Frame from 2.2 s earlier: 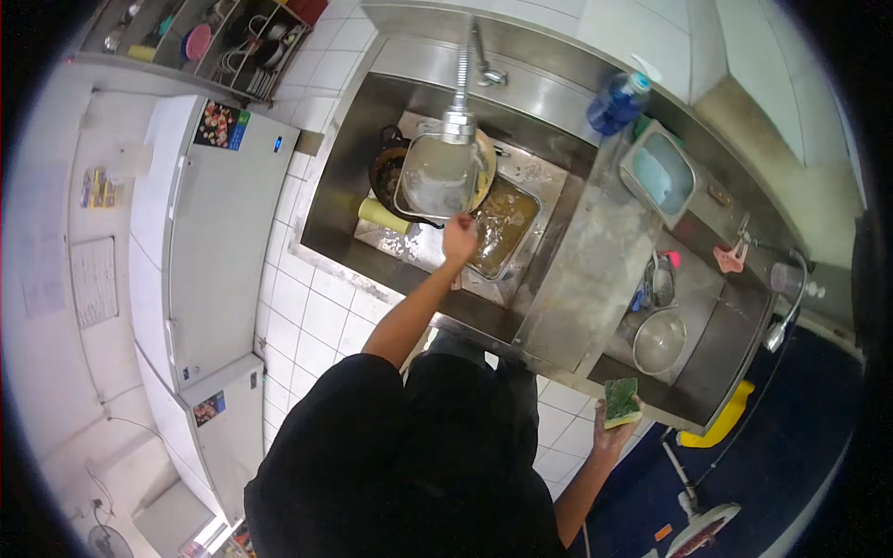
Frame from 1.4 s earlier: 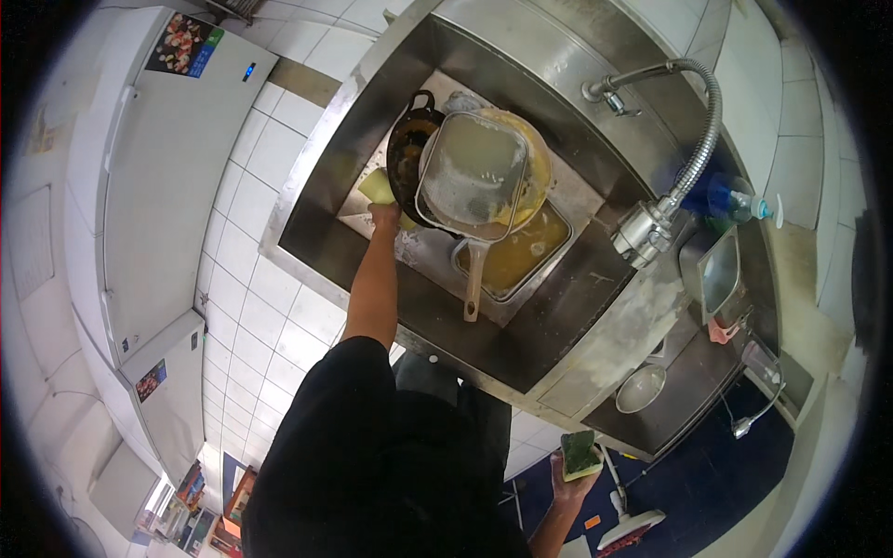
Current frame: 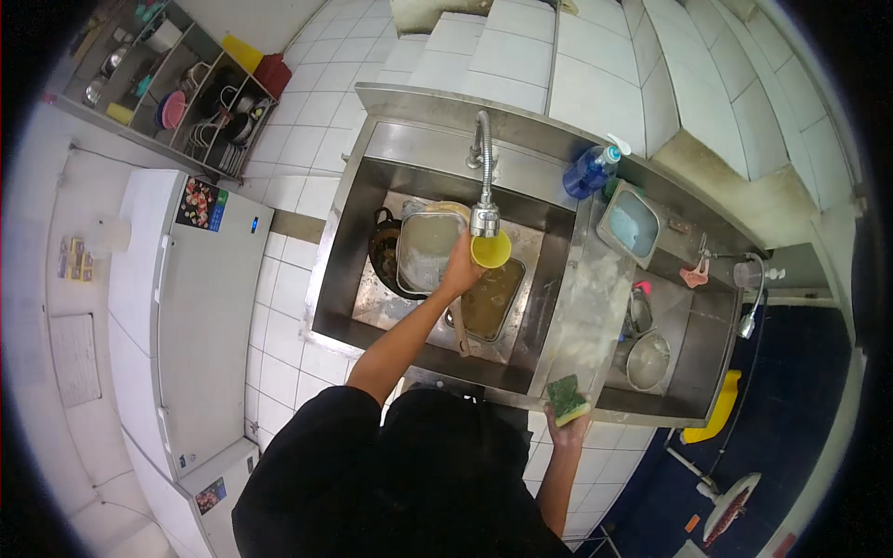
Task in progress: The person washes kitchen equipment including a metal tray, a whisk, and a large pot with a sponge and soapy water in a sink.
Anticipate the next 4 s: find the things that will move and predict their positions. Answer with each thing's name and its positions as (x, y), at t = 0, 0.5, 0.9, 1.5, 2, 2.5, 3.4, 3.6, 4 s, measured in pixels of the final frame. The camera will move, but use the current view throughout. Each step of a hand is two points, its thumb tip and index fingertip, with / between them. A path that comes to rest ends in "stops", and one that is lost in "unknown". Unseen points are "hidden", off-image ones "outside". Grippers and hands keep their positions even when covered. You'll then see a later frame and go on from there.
yellow plastic cup: (490, 248) (472, 207) (507, 206) (490, 248) (522, 293) (551, 329) (474, 257) (473, 232) (484, 233)
green and yellow sponge: (567, 399) (563, 381) (557, 395) (552, 389) (593, 341) (616, 323) (595, 331) (579, 345) (578, 364)
left hand: (488, 258)/(474, 228) (477, 207)/(487, 211) (496, 194)/(512, 204) (499, 263)/(484, 242) (508, 316)/(508, 276) (542, 347)/(543, 302) (485, 281)/(467, 248) (486, 257)/(469, 226) (492, 249)/(478, 218)
right hand: (582, 392)/(572, 387) (581, 371)/(571, 368) (573, 385)/(562, 381) (567, 380)/(556, 373) (616, 329)/(592, 305) (648, 275)/(605, 283) (617, 308)/(592, 307) (599, 320)/(576, 321) (595, 342)/(576, 341)

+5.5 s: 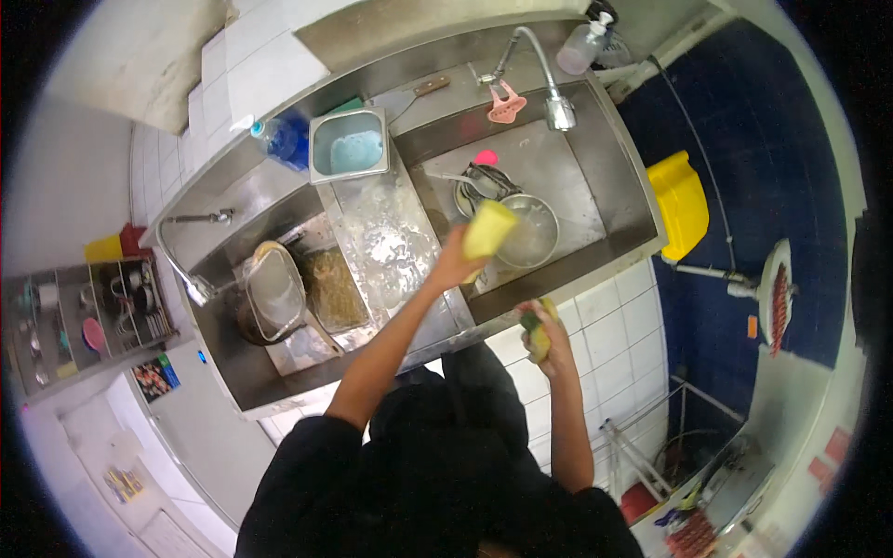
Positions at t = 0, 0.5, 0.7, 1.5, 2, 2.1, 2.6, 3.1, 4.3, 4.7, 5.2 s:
yellow plastic cup: (487, 232) (527, 226) (515, 230) stops
green and yellow sponge: (536, 332) (549, 346) (536, 331) (413, 367) (429, 355) (432, 358) (409, 342) (371, 323) (287, 321) (303, 358) (289, 278)
metal whisk: hidden hidden hidden (301, 234) (282, 248) (313, 229) (302, 236) (286, 270) (302, 346) (287, 331) (293, 322)
left hand: (487, 259)/(470, 227) (519, 235)/(511, 212) (459, 251)/(447, 232) (316, 221)/(323, 232) (283, 238)/(294, 241) (321, 218)/(332, 226) (330, 220)/(334, 221) (298, 301)/(310, 300) (273, 300)/(273, 295) (236, 286)/(244, 275) (273, 299)/(297, 293)
right hand: (537, 305)/(528, 307) (554, 319)/(543, 323) (542, 302)/(528, 306) (411, 341)/(408, 344) (423, 338)/(420, 339) (430, 338)/(429, 339) (404, 323)/(404, 325) (374, 302)/(366, 300) (278, 329)/(288, 324) (291, 355)/(296, 358) (291, 284)/(293, 269)

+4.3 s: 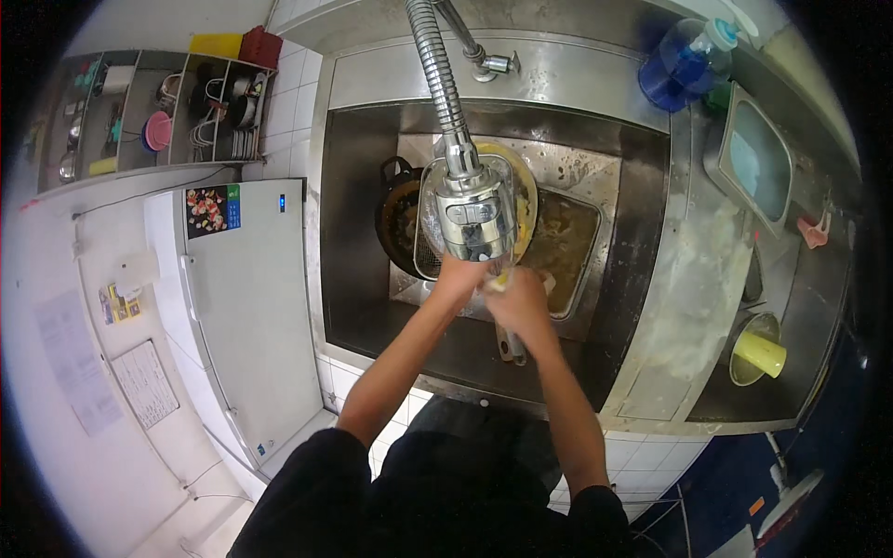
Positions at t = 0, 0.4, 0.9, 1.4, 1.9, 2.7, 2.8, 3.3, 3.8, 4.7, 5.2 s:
green and yellow sponge: (501, 280) (502, 353) (577, 246) (565, 252) (563, 293) (552, 306) (562, 299) (489, 309) (518, 364) (719, 333) hidden
metal whisk: (511, 335) (494, 297) (529, 303) (520, 310) (509, 327) (506, 326) (510, 322) (505, 288) (504, 296) hidden hidden
rectangular metal tray: (561, 251) (561, 251) (561, 251) (561, 251) (561, 251) (561, 251) (561, 251) (561, 251) (561, 251) (530, 250) (542, 254)
left hand: (501, 240)/(493, 226) (444, 177)/(465, 168) (518, 249)/(544, 255) (514, 252)/(542, 291) (524, 284)/(531, 306) (506, 295)/(528, 308) (508, 288)/(531, 304) (487, 265)/(512, 288) (483, 234)/(513, 232) (513, 299)/(515, 298) (533, 303)/(538, 303)
right hand: (480, 285)/(496, 282) (490, 342)/(483, 339) (585, 263)/(583, 233) (558, 277)/(563, 261) (549, 292)/(557, 281) (570, 291)/(561, 286) (573, 292)/(571, 282) (480, 331)/(489, 320) (501, 368)/(518, 352) (706, 346)/(713, 332) (682, 328)/(689, 315)

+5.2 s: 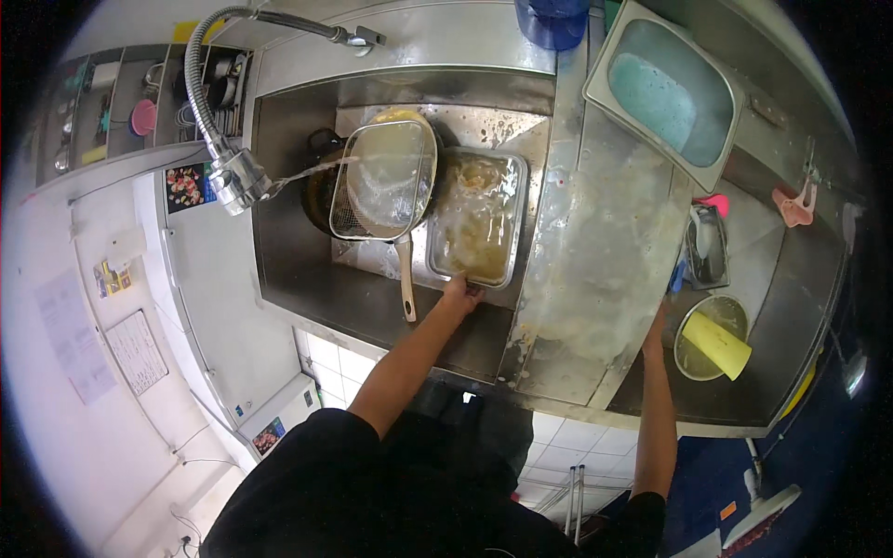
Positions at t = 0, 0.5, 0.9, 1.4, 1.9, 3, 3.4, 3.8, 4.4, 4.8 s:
green and yellow sponge: hidden hidden hidden hidden (738, 163) (541, 255) (511, 283) (519, 358) (510, 353) (577, 385)
rectangular metal tray: (477, 218) (482, 222) (481, 235) (471, 252) (462, 271) (578, 280) (578, 269) (564, 307) (570, 304) (573, 305)
left hand: (465, 268)/(471, 268) (469, 283)/(476, 280) (467, 285)/(472, 289) (437, 322)/(447, 329) (409, 350)/(421, 337) (477, 316)/(491, 270) (492, 306)/(502, 256) (510, 293)/(510, 256) (521, 288)/(521, 264) (523, 286)/(524, 248)
right hand: (635, 303)/(645, 289) (630, 298)/(643, 283) (629, 286)/(644, 272) (641, 294)/(657, 279) (733, 167)/(748, 139) (542, 248)/(556, 232) (519, 273)/(528, 265) (542, 344)/(551, 346) (518, 374)/(526, 372) (593, 361)/(608, 357)

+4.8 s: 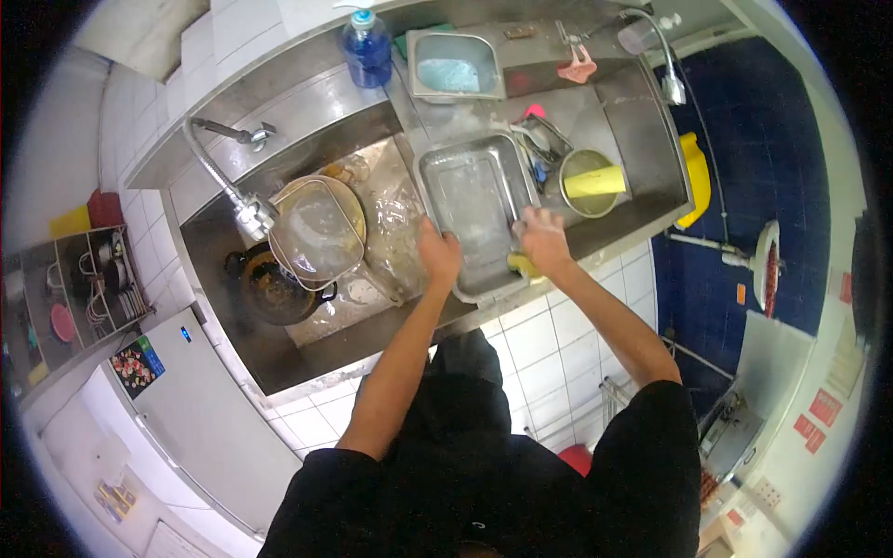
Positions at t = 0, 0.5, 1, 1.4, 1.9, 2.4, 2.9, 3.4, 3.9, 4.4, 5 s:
green and yellow sponge: (523, 264) (495, 227) (469, 164) (421, 137) (504, 123) (526, 248) (440, 199) (482, 290) (519, 266) (510, 290) (510, 290)
rectangular metal tray: (479, 215) (478, 214) (476, 216) (474, 217) (476, 219) (476, 213) (481, 212) (474, 212) (315, 234) (326, 239) (361, 225)
left hand: (443, 231)/(427, 210) (440, 234)/(429, 217) (443, 236)/(423, 217) (439, 236)/(423, 218) (441, 237)/(425, 222) (439, 233)/(421, 214) (442, 228)/(423, 211) (431, 217)/(428, 223) (303, 195)/(290, 194) (284, 221)/(274, 205) (314, 224)/(323, 224)
right hand: (518, 240)/(526, 233) (507, 229)/(507, 224) (471, 189)/(471, 180) (431, 156)/(436, 148) (495, 138)/(501, 130) (523, 254)/(527, 239) (447, 182)/(444, 171) (504, 258)/(506, 249) (518, 232)/(531, 229) (503, 264)/(509, 256) (436, 242)/(442, 251)

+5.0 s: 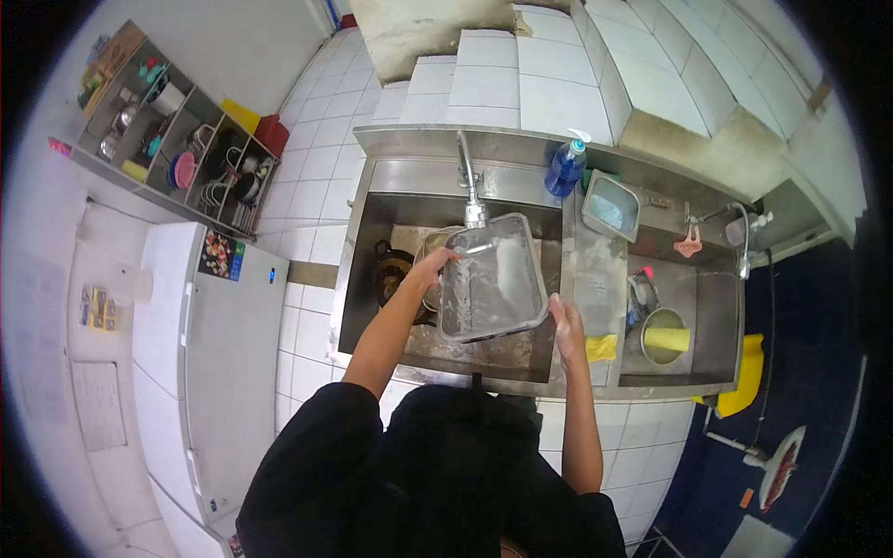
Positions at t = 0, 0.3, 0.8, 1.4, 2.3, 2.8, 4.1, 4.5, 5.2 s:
rectangular metal tray: (491, 278) (501, 267) (496, 226) (426, 274) (413, 274) (433, 280) (506, 280) (481, 250) (446, 261)
left hand: (461, 257)/(465, 262) (465, 248)/(473, 253) (468, 200)/(472, 194) (390, 278)/(392, 275) (392, 300)/(393, 296) (403, 304)/(405, 301) (456, 237)/(461, 225) (464, 226)/(471, 223) (397, 251)/(426, 249)
right hand: (554, 299)/(550, 311) (543, 292)/(560, 292) (564, 328)/(577, 324) (469, 244)/(463, 244) (455, 181)/(453, 194) (490, 269)/(502, 273) (551, 306)/(561, 309) (482, 314)/(491, 306) (528, 326)/(529, 326)

